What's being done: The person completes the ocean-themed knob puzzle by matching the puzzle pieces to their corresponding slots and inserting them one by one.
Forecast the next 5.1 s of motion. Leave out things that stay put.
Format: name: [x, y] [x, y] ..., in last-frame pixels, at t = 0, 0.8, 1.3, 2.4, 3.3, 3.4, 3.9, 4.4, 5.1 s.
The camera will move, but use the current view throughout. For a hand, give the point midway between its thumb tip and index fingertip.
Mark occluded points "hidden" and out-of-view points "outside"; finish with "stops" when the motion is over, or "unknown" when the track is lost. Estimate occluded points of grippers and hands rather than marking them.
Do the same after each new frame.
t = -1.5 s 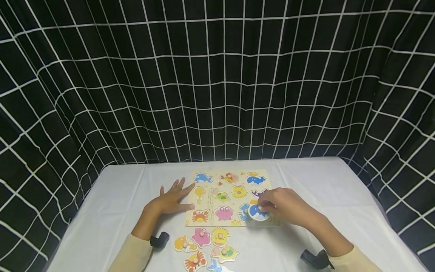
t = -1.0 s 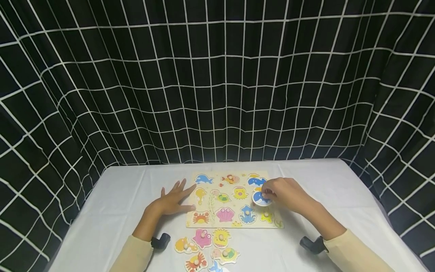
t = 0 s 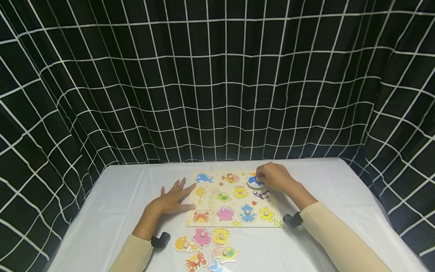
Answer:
right hand: [263, 175] [261, 174] [262, 174] [255, 178] [233, 214] [232, 218] [230, 226] stops

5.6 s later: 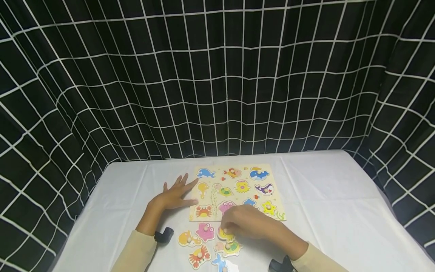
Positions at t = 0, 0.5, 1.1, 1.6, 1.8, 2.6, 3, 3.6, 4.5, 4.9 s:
yellow pufferfish puzzle piece: [226, 233] [228, 220] [238, 206] [242, 193] [242, 190] [241, 186] stops
right hand: [234, 220] [236, 209] [247, 199] [251, 186] [251, 183] [248, 180] [248, 180] [248, 181] [236, 201] [232, 225]

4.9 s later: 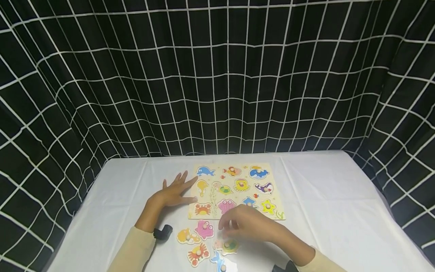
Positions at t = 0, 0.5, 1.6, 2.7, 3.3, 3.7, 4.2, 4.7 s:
green turtle puzzle piece: [228, 246] [227, 246] [227, 241] [228, 225] [229, 213] [228, 203] [226, 195] [224, 188]
right hand: [232, 224] [235, 238] [238, 230] [237, 214] [239, 204] [236, 197] [235, 188] [235, 183]

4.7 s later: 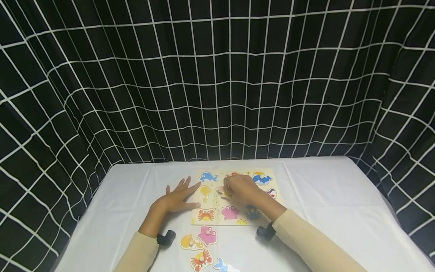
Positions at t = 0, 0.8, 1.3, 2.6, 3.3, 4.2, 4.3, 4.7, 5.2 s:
right hand: [238, 188] [237, 186] [235, 187] [235, 187] [233, 187] [234, 196] [234, 201] [237, 226] [235, 258]

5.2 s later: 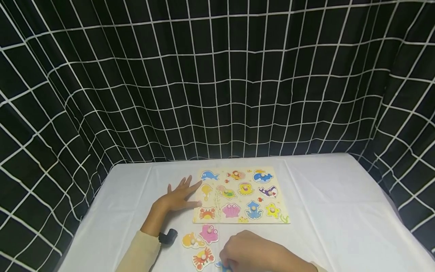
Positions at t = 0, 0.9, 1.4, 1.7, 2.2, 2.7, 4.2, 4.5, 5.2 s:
light blue dolphin puzzle piece: [224, 267] [227, 269] [228, 264] [229, 265] [228, 263] [227, 244] [218, 181] [215, 176] [211, 174]
right hand: [237, 255] [237, 256] [239, 249] [239, 250] [239, 250] [238, 232] [230, 177] [227, 171] [223, 166]

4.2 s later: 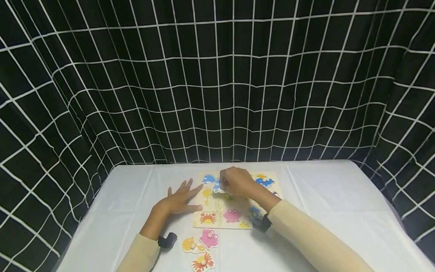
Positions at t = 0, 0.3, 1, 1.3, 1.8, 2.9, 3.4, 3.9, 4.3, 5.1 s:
light blue dolphin puzzle piece: [219, 184] [216, 179] [211, 178] stops
right hand: [231, 181] [228, 175] [224, 169] [223, 170] [220, 170] [218, 173] [220, 173] [222, 182] [221, 203] [222, 229]

